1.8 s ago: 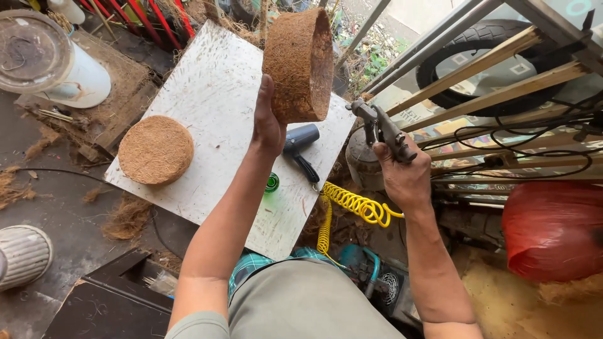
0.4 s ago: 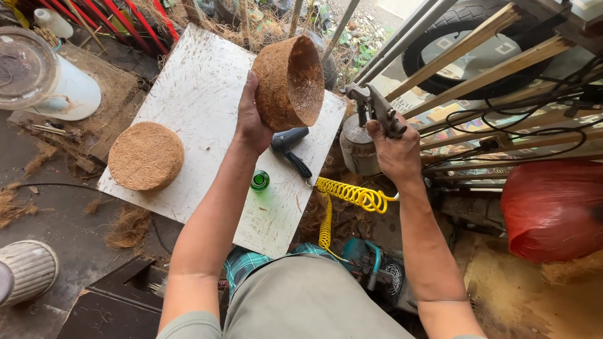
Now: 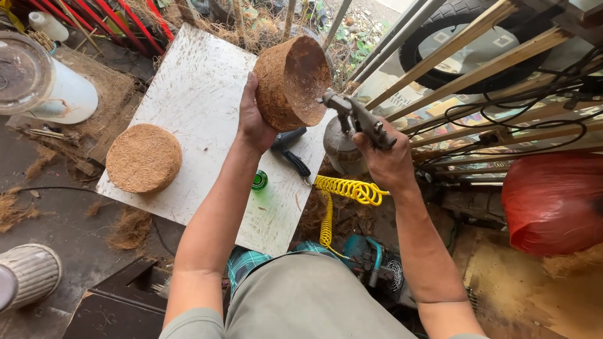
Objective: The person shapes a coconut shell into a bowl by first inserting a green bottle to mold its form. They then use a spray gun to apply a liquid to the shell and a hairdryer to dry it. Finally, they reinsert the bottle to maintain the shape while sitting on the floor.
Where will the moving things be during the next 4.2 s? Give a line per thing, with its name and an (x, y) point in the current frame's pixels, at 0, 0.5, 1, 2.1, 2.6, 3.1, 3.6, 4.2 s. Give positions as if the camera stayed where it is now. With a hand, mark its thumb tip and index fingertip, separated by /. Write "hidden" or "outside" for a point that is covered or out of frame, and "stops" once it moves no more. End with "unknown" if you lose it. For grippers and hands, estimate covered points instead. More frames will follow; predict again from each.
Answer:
large coconut fiber bowl: (292, 83) (279, 79) (268, 82) (297, 127) (272, 107) (259, 95) (250, 106) (244, 108)
metal spray gun: (352, 128) (352, 141) (341, 145) (353, 120) (352, 154) (328, 181) (339, 159) (304, 176)
left hand: (249, 72)/(282, 67) (240, 86)/(260, 67) (243, 98)/(245, 69) (265, 128)/(273, 111) (247, 130)/(238, 100) (241, 123)/(228, 89) (237, 121)/(223, 99) (251, 125)/(219, 96)
right hand: (351, 134)/(358, 127) (351, 149)/(352, 149) (345, 156)/(350, 149) (337, 139)/(350, 122) (348, 161)/(355, 150) (326, 191)/(332, 176) (338, 171)/(346, 154) (303, 187)/(312, 164)

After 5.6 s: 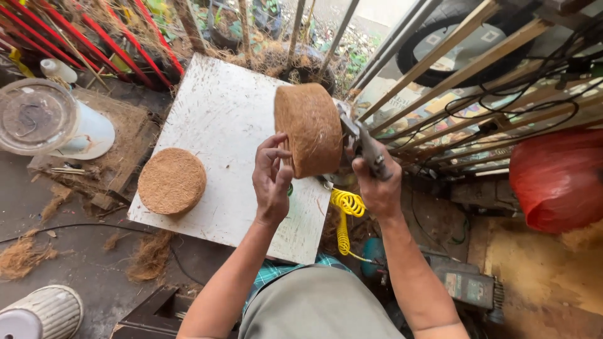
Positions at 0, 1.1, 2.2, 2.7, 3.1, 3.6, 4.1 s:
large coconut fiber bowl: (308, 129) (257, 89) (245, 92) (255, 88) (275, 93) (339, 146) (317, 124)
metal spray gun: (359, 143) (333, 147) (323, 139) (339, 141) (363, 128) (386, 114) (384, 129)
left hand: (292, 169)/(290, 152) (268, 115)/(237, 83) (220, 103)/(231, 93) (221, 104)/(243, 93) (228, 116)/(249, 95) (303, 177)/(316, 137) (317, 151)/(295, 111)
right hand: (356, 161)/(359, 142) (331, 162)/(336, 138) (317, 146)/(318, 130) (334, 152)/(339, 132) (365, 127)/(365, 123) (378, 118)/(369, 133) (383, 134)/(379, 140)

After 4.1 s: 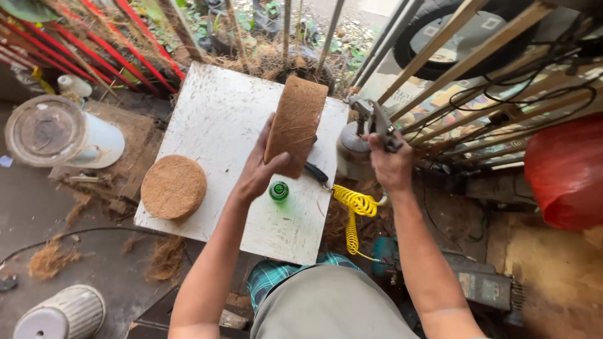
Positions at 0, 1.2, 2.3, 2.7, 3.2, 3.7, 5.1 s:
large coconut fiber bowl: (296, 126) (255, 96) (245, 92) (312, 115) (332, 125) (259, 101) (262, 101)
metal spray gun: (368, 127) (343, 129) (331, 118) (369, 100) (382, 92) (358, 128) (335, 136)
left hand: (294, 154)/(275, 114) (254, 128)/(269, 104) (261, 129)/(244, 100) (286, 158)/(254, 120) (282, 148)/(273, 127) (251, 124)/(244, 115) (260, 137)/(259, 123)
right hand: (367, 133)/(364, 139) (338, 137)/(345, 120) (329, 112)/(335, 111) (361, 99)/(349, 115) (372, 99)/(363, 107) (355, 124)/(360, 111) (339, 136)/(345, 136)

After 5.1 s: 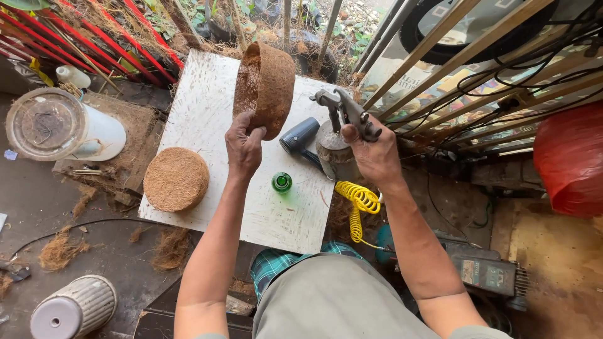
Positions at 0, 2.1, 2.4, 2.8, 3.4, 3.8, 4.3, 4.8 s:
large coconut fiber bowl: (265, 90) (237, 149) (233, 157) (217, 166) (225, 167) (217, 172) (201, 188) (206, 188)
dark gray hair dryer: (301, 140) (301, 140) (303, 131) (294, 138) (259, 213) (228, 225) (203, 234) (202, 245)
left hand: (263, 128)/(262, 113) (220, 163)/(223, 149) (197, 164)/(213, 146) (181, 176)/(201, 153) (192, 169)/(223, 148) (195, 173)/(225, 155) (168, 182)/(194, 164) (203, 181)/(205, 172)
right hand: (345, 126)/(351, 126) (405, 15)/(410, 15) (312, 174)/(317, 151) (331, 168)/(328, 155) (324, 231)/(313, 219) (306, 234)/(300, 227) (292, 233)/(285, 230) (292, 239)/(284, 234)

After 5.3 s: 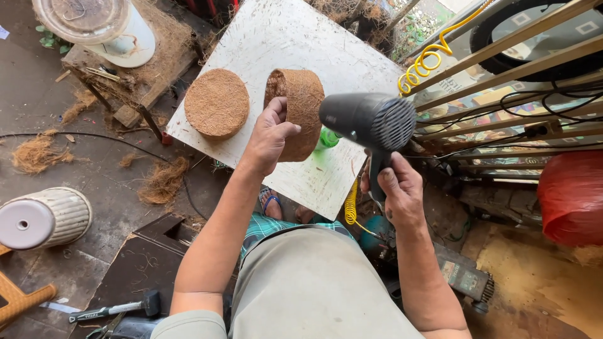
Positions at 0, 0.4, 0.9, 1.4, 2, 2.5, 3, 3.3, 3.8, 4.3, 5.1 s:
large coconut fiber bowl: (294, 114) (301, 117) (306, 112) (306, 122) (298, 121) (302, 119) (307, 129) (306, 126) (305, 122) (311, 118) (314, 121)
dark gray hair dryer: (369, 127) (361, 133) (397, 123) (393, 123) (362, 138) (354, 138) (366, 127) (372, 123) (369, 120) (363, 117) (393, 94)
left hand: (301, 130)/(300, 101) (305, 132)/(305, 106) (310, 130)/(307, 100) (311, 137)/(308, 109) (270, 98)/(304, 99) (272, 99)/(291, 93) (286, 105)/(308, 106) (295, 102)/(308, 109) (280, 103)/(306, 103) (280, 92)/(304, 90) (306, 127)/(309, 114)
right hand: (384, 169)/(366, 160) (377, 171)/(361, 166) (402, 167)/(379, 157) (395, 168)/(375, 166) (376, 176)/(361, 168) (367, 178)/(356, 176) (377, 170)/(363, 171) (382, 166)/(367, 161) (380, 165)/(365, 159) (371, 160)/(356, 157) (394, 144)/(377, 140)

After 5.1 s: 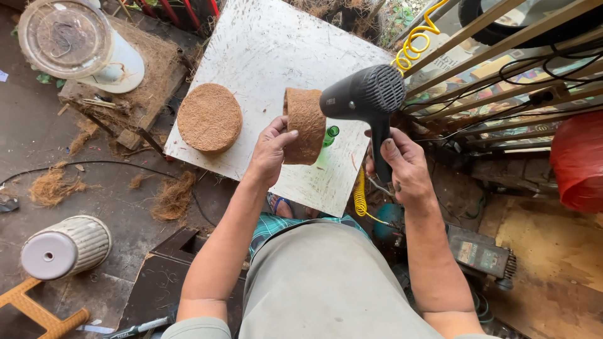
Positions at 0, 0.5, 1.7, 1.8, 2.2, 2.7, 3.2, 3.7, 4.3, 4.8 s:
large coconut fiber bowl: (304, 125) (300, 125) (290, 75) (297, 84) (305, 94) (298, 83) (322, 95) (312, 92) (315, 93) (330, 116)
dark gray hair dryer: (366, 101) (370, 99) (333, 106) (332, 96) (362, 52) (353, 94) (357, 84) (348, 104) (345, 114) (349, 100)
left hand: (296, 132)/(298, 119) (293, 128)/(291, 116) (274, 131)/(280, 133) (283, 137)/(288, 139) (285, 146)/(293, 145) (285, 138)/(293, 135) (306, 145)/(307, 145) (299, 147)/(300, 147) (295, 146)/(299, 146) (311, 161)/(312, 166)
right hand: (385, 141)/(368, 138) (389, 136)/(369, 138) (366, 146)/(350, 146) (365, 137)/(348, 139) (382, 98)/(370, 99) (379, 131)/(370, 132) (385, 120)/(365, 127) (383, 135)/(366, 149) (384, 141)/(366, 150) (372, 128)/(362, 131)

